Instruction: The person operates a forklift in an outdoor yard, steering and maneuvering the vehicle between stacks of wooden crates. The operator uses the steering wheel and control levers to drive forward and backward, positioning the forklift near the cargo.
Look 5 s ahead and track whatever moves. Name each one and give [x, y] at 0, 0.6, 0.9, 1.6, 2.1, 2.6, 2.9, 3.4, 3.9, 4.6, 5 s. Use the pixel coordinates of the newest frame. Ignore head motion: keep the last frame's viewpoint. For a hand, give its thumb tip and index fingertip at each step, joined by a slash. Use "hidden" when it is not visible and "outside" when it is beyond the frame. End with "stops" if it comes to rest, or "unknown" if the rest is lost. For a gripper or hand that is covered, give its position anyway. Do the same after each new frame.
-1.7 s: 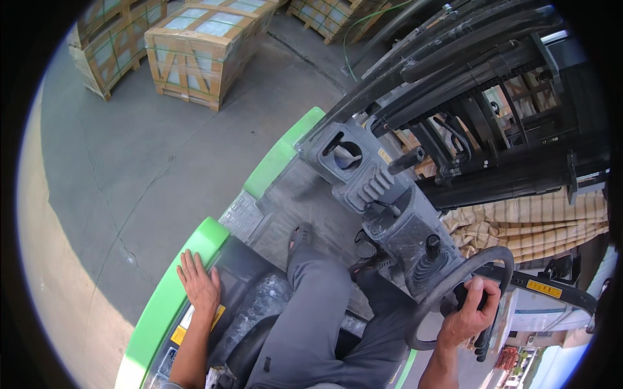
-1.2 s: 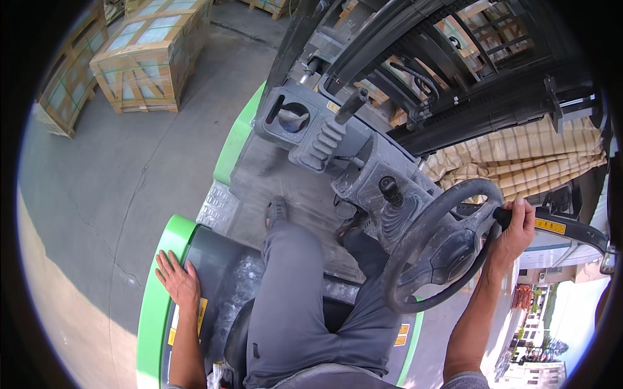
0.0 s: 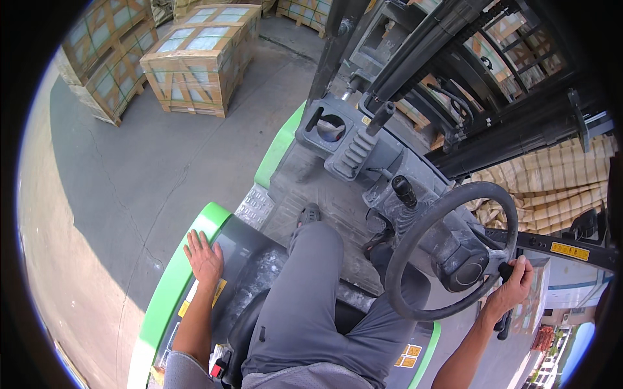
black steering wheel with knob: [456, 256] [458, 263] [458, 259] [453, 262] [456, 247] [455, 257] [445, 258] [423, 233] [440, 247] [456, 259] [452, 254]
right hand: [524, 258]/[518, 258] [524, 261]/[516, 264] [533, 213]/[525, 217] [428, 317]/[433, 317] [519, 183]/[516, 193] [395, 285]/[403, 287] [399, 290]/[401, 290] [381, 268]/[387, 269] [396, 289]/[401, 287] [505, 275]/[499, 274] [522, 190]/[516, 190]

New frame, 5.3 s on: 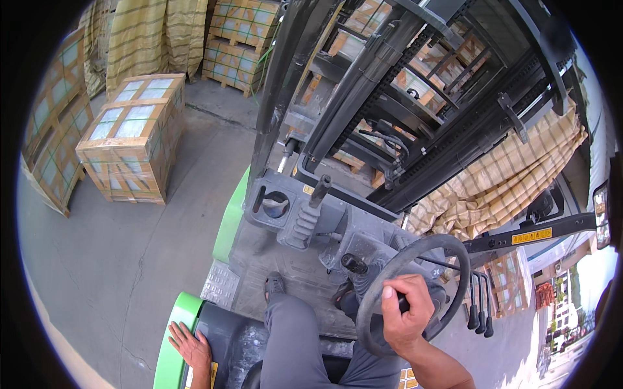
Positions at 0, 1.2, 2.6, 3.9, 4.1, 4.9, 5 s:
black-handled hydraulic lever: [473, 315] [473, 315] [473, 315] [479, 312] [487, 300] [487, 291] [487, 291]
black-handled hydraulic lever: [489, 327] [501, 317] [513, 291] [494, 323] stops
left hand: [200, 334]/[182, 325] [342, 243]/[334, 235] [370, 232]/[355, 246] stops
right hand: [392, 289]/[395, 284] [498, 325]/[504, 321] [520, 290]/[515, 291] [482, 310]/[484, 305] [490, 298]/[490, 294] [495, 287]/[494, 285] [495, 287]/[494, 285]

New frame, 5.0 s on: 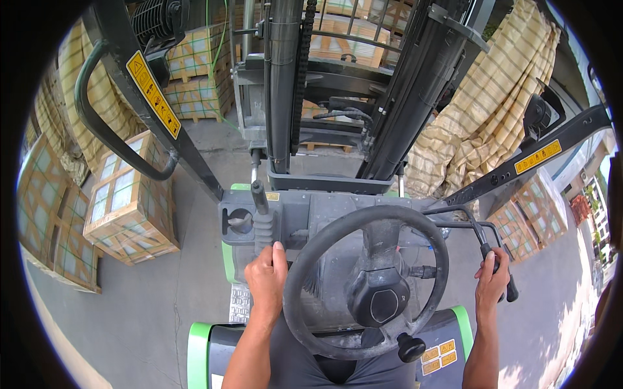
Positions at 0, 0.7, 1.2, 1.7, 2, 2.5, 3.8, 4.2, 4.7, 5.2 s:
black steering wheel with knob: [372, 288] [372, 288] [372, 288] [372, 288] [375, 286] [368, 284] [367, 287] [377, 287] [384, 290] [370, 287]
black-handled hydraulic lever: [489, 256] [485, 262] [484, 267] [474, 282] stops
right hand: [491, 254]/[491, 250] [491, 257]/[492, 255] [489, 262]/[490, 259] [470, 293]/[483, 282] [404, 346]/[418, 332] [424, 327]/[430, 323] [444, 287]/[447, 282] [450, 296]/[450, 289] [456, 293]/[452, 288] [439, 294]/[442, 287]

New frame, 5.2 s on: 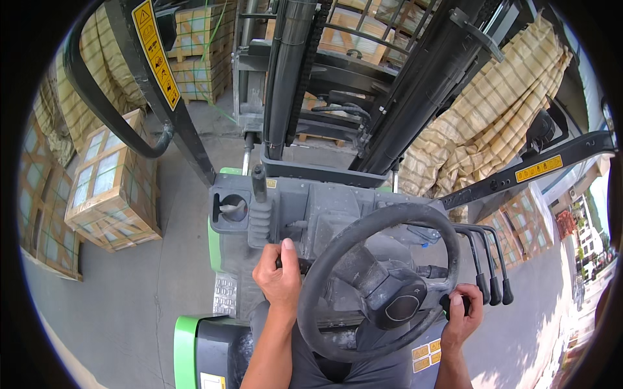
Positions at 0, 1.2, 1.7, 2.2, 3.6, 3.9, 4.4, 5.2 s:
black steering wheel with knob: [386, 287] [396, 310] [387, 288] stops
black gear shift lever: [295, 265] [298, 282] [290, 259] [289, 263] [292, 265] [290, 266] [293, 280] [288, 269]
black-handled hydraulic lever: [507, 291] hidden [503, 278] [498, 289] [496, 293] [496, 292] [511, 295] [508, 290]
left hand: [286, 240]/[288, 255] [304, 274]/[301, 276] [291, 241]/[297, 251] [285, 240]/[292, 256] [286, 241]/[292, 256] [285, 243]/[292, 257] [299, 265]/[304, 275] [293, 254]/[297, 262]
right hand: [457, 296]/[459, 289] [455, 316]/[459, 308] [508, 271]/[514, 267] [499, 293]/[501, 287] [501, 297]/[503, 290] [500, 299]/[502, 292] [513, 296]/[517, 290] [482, 292]/[487, 281]

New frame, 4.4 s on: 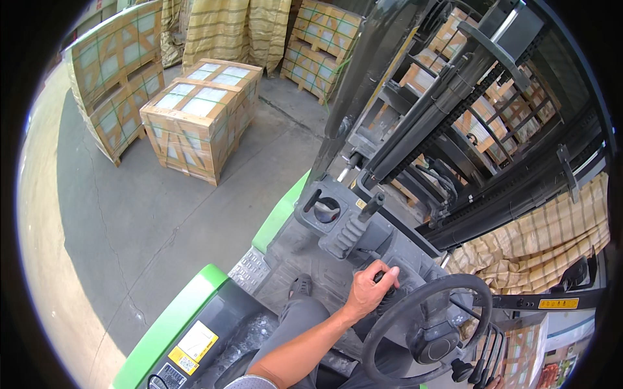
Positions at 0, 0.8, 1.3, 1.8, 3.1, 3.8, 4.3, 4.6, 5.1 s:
black gear shift lever: [382, 278] [382, 269] [393, 266] hidden [387, 262] hidden hidden hidden hidden
black-handled hydraulic lever: [477, 371] [479, 361] [481, 358] [488, 349] [489, 355] [488, 364] stops
black-handled hydraulic lever: [484, 377] [484, 377] [484, 377] [484, 377] [484, 377] [495, 349] [515, 335] [516, 334] [509, 337]
left hand: [395, 270]/[391, 279] [395, 260]/[391, 267] [400, 249]/[394, 259] [392, 238]/[392, 255] [391, 243]/[387, 256] [401, 243]/[386, 252] [413, 244]/[394, 259] [412, 242]/[392, 251] [404, 243]/[390, 255]
right hand: [497, 377]/[501, 375] [480, 361]/[486, 355] [481, 360]/[485, 356] [489, 351]/[491, 348] [487, 357]/[488, 354] [507, 350]/[506, 349] [525, 332]/[525, 334] [527, 330]/[525, 333] [520, 334]/[518, 335]

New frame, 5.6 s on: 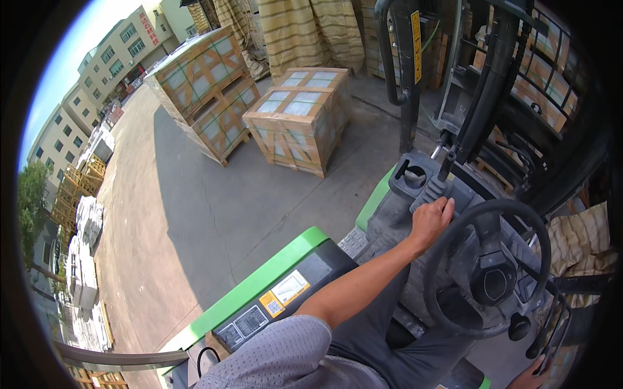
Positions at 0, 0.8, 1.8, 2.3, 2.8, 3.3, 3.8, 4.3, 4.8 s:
black steering wheel with knob: [489, 273] [490, 277] [490, 278] [485, 258] [488, 258] [494, 257] [485, 256] [488, 257] [493, 275]
black gear shift lever: [440, 214] [436, 236] [436, 236] [438, 223] [440, 223] [431, 223] [432, 219] [434, 220] [436, 235]
left hand: [452, 201]/[443, 212] [448, 220]/[438, 230] [449, 221]/[437, 231] [441, 212]/[434, 216] [443, 215]/[437, 217] [440, 212]/[433, 216] [437, 211]/[428, 216] [442, 207]/[432, 216] [447, 220]/[436, 231]
right hand: [544, 352]/[551, 358] [519, 319]/[524, 317] [515, 324]/[520, 323] [460, 309]/[472, 308] [435, 249]/[445, 246] [544, 219]/[551, 221] [464, 311]/[475, 311] [450, 302]/[462, 301] [445, 322]/[454, 320]

